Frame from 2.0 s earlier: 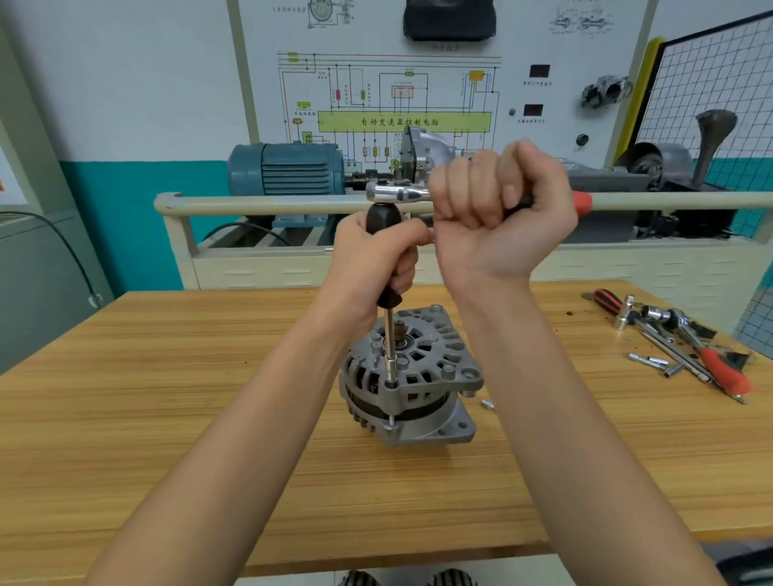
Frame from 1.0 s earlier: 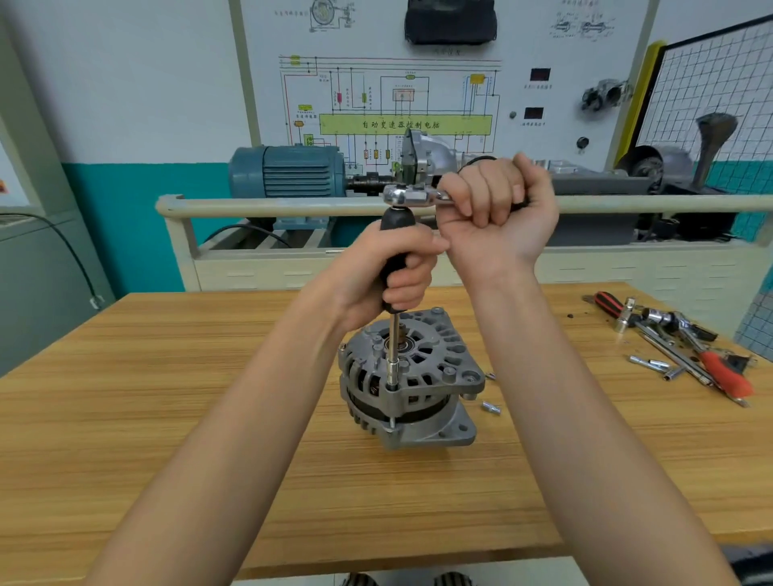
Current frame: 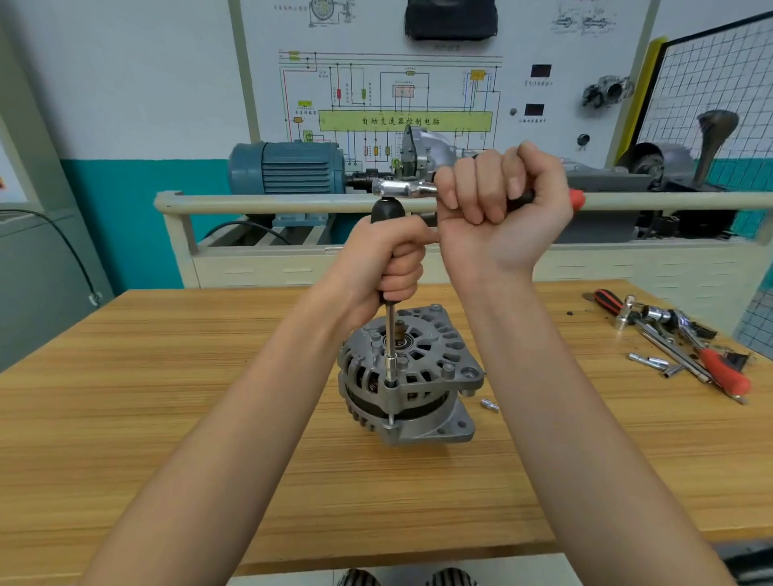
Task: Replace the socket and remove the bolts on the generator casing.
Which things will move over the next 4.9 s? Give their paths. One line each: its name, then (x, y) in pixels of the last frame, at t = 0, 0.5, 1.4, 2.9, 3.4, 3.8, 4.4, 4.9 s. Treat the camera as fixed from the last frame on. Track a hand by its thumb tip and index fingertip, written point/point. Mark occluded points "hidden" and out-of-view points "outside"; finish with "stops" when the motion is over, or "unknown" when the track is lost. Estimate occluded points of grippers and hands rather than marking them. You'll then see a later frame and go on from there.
red-handled ratchet with black extension driver: (388, 215) (388, 217) (388, 218) (330, 306) (343, 304) (409, 257) (448, 269) (354, 242)
long steel bolt: (391, 412) (391, 412) (391, 412) (387, 412) (390, 367) (513, 312) (499, 386) (497, 387)
chrome socket: (391, 369) (392, 371) (392, 370) (314, 442) (324, 445) (415, 408) (461, 400) (397, 374)
left hand: (434, 241)/(390, 248) (433, 241)/(400, 246) (436, 241)/(399, 252) (370, 322)/(349, 320) (376, 322)/(362, 318) (434, 263)/(422, 266) (466, 271)/(461, 274) (371, 240)/(366, 245)
right hand: (499, 145)/(514, 198) (504, 142)/(516, 196) (503, 150)/(515, 198) (369, 381)/(386, 376) (381, 334)/(383, 334) (522, 293)/(526, 295) (509, 394)/(511, 391) (422, 301)/(421, 298)

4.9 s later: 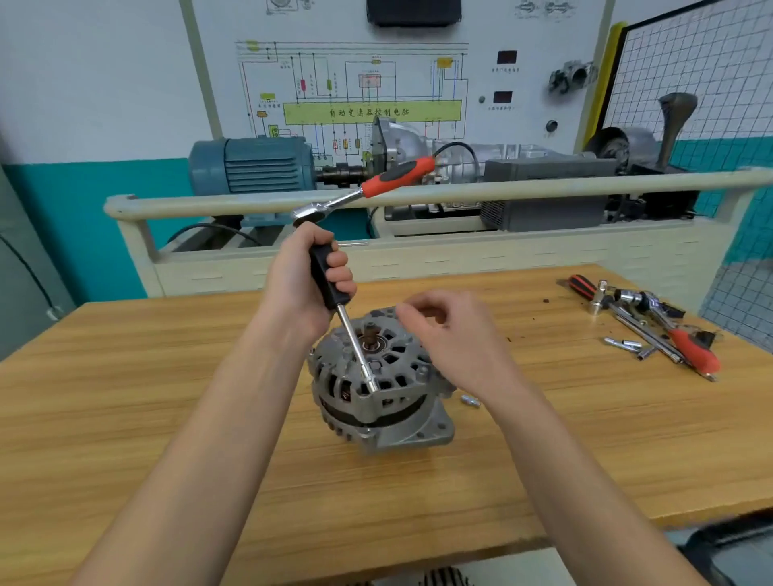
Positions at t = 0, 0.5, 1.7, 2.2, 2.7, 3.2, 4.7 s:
red-handled ratchet with black extension driver: (316, 244) (236, 252) (329, 232) (351, 238) (347, 244) (348, 243) (356, 236)
long steel bolt: (470, 382) (453, 385) stops
chrome socket: (371, 381) (288, 401) (352, 389) stops
left hand: (335, 240)/(329, 246) (256, 254)/(254, 255) (364, 235)/(342, 251) (385, 249)/(356, 269) (373, 250)/(349, 273) (407, 267)/(355, 270) (397, 252)/(365, 260)
right hand: (392, 303)/(392, 299) (326, 377)/(329, 342) (354, 344)/(335, 338) (367, 340)/(335, 348) (363, 341)/(338, 348) (365, 347)/(342, 332) (320, 355)/(344, 339)

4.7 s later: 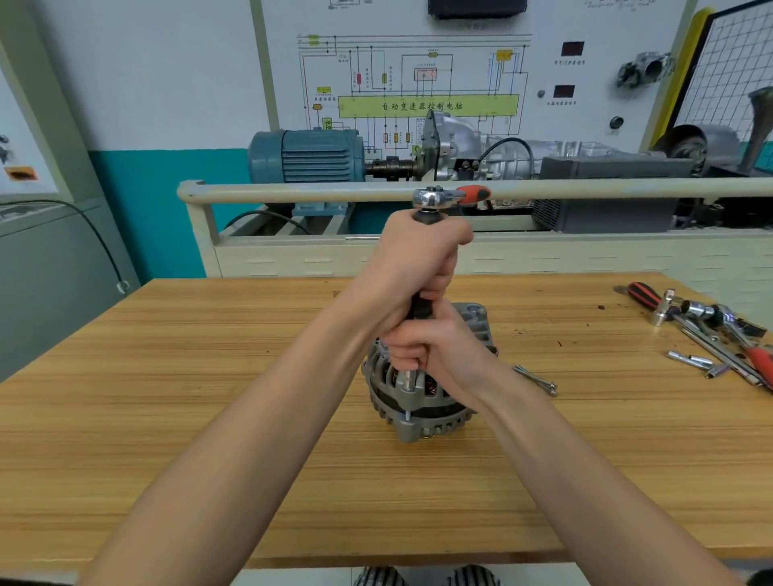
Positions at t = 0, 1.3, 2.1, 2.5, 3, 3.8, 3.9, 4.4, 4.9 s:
red-handled ratchet with black extension driver: (426, 225) (396, 226) (430, 226) (420, 234) (430, 234) (447, 252) (450, 253) (489, 261) (454, 262)
chrome socket: (409, 379) (406, 377) (410, 376) (409, 377) (414, 379) (435, 380) stops
left hand: (463, 243)/(435, 248) (442, 249)/(404, 259) (471, 268)/(428, 273) (445, 256)/(443, 272) (457, 255)/(439, 269) (415, 297)/(395, 306) (414, 297)/(393, 308) (421, 297)/(399, 305) (414, 298)/(392, 311)
right hand: (383, 340)/(407, 326) (536, 132)/(543, 199) (501, 160)/(516, 184) (374, 194)/(414, 202) (403, 188)/(416, 195) (408, 203)/(432, 208) (353, 216)/(429, 213) (459, 187)/(470, 198) (433, 193)/(434, 194)

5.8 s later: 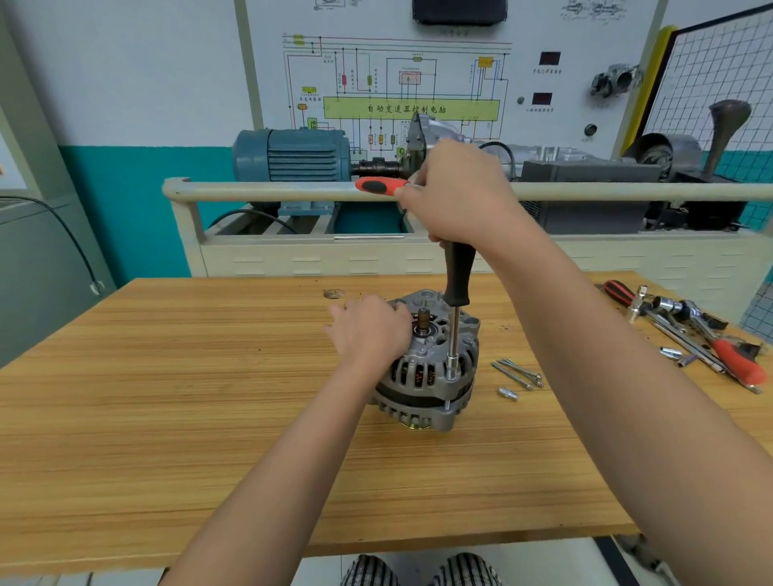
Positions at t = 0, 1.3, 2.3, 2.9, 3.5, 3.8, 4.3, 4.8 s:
red-handled ratchet with black extension driver: (459, 244) (461, 228) (447, 227) (449, 224) (440, 225) (438, 225) (444, 229) (432, 230)
gray metal generator: (420, 361) (421, 361) (426, 368) (426, 366) (427, 366) (427, 367) (426, 366) (434, 370)
chrome socket: (452, 366) (446, 367) (439, 365) (440, 364) (440, 362) (432, 361) stops
left hand: (395, 300)/(376, 321) (403, 296)/(382, 322) (411, 297)/(397, 310) (412, 295)/(396, 311) (412, 296)/(399, 313) (412, 299)/(398, 321) (419, 299)/(402, 320) (405, 310)/(407, 308)
right hand: (398, 183)/(418, 203) (413, 195)/(408, 187) (406, 194)/(397, 178) (410, 178)/(427, 231) (401, 167)/(412, 217) (378, 216)/(395, 233) (390, 235)/(440, 251) (373, 231)/(387, 238)

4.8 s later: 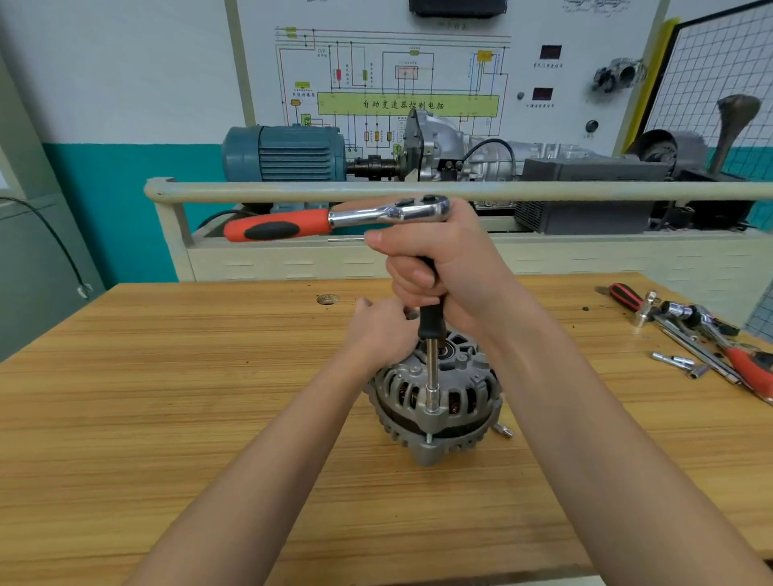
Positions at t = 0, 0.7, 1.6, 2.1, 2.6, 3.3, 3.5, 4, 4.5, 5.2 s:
red-handled ratchet with black extension driver: (431, 243) (542, 227) (532, 232) (505, 240) (509, 235) (476, 233) (480, 232) (654, 206) (753, 263) (726, 257)
chrome socket: (432, 399) (491, 393) (486, 394) (482, 396) (481, 395) (463, 395) (461, 393) (555, 373) (653, 417) (627, 414)
small chrome bit socket: (504, 430) (504, 430) (504, 430) (504, 430) (504, 430) (504, 430) (504, 430) (504, 430) (495, 398) (481, 350)
left hand: (401, 322)/(403, 319) (401, 315)/(374, 335) (401, 315)/(371, 334) (408, 317)/(377, 337) (426, 317)/(382, 341) (429, 315)/(402, 332) (430, 317)/(405, 328) (481, 312)/(485, 302) (515, 435)/(518, 414) (478, 345)/(494, 339)
right hand: (363, 243)/(379, 253) (495, 214)/(495, 180) (496, 220)/(495, 180) (472, 226)/(457, 197) (453, 234)/(441, 221) (415, 240)/(471, 262) (418, 236)/(463, 251) (584, 181)/(590, 161) (688, 233)/(689, 196) (663, 224)/(669, 186)

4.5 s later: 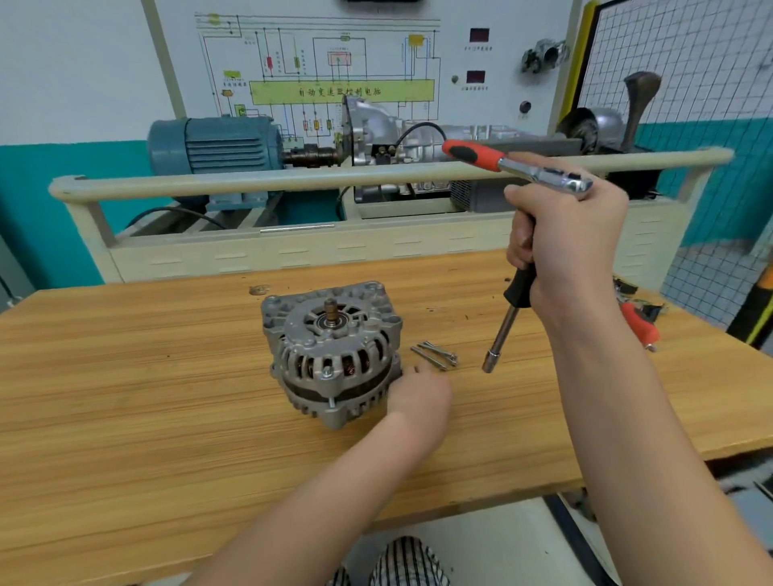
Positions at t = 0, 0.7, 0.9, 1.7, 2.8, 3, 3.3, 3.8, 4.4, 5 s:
red-handled ratchet with black extension driver: (556, 217) (528, 213) (501, 215) (484, 231) (396, 213) (382, 216) (418, 182) (415, 172) (421, 176) (438, 180)
chrome socket: (490, 361) (464, 360) (443, 364) (434, 372) (322, 385) (318, 371) (312, 349) (300, 309) (306, 313) (315, 322)
small chrome bit socket: (383, 366) (350, 317) (321, 346) (329, 367) hidden hidden hidden hidden hidden hidden
left hand: (417, 398)/(425, 380) (346, 312)/(363, 306) (319, 349)/(331, 344) (336, 348)/(354, 346) (394, 261)/(368, 290) (376, 261)/(353, 285) (358, 311)/(352, 340) (337, 307)/(290, 346) (346, 289)/(316, 341) (319, 323)/(293, 364)
right hand: (506, 195)/(503, 162) (479, 187)/(477, 153) (451, 188)/(448, 154) (435, 204)/(432, 174) (399, 164)/(353, 152) (377, 161)/(340, 144) (420, 123)/(379, 115) (420, 108)/(396, 105) (427, 124)/(404, 116) (453, 121)/(436, 113)

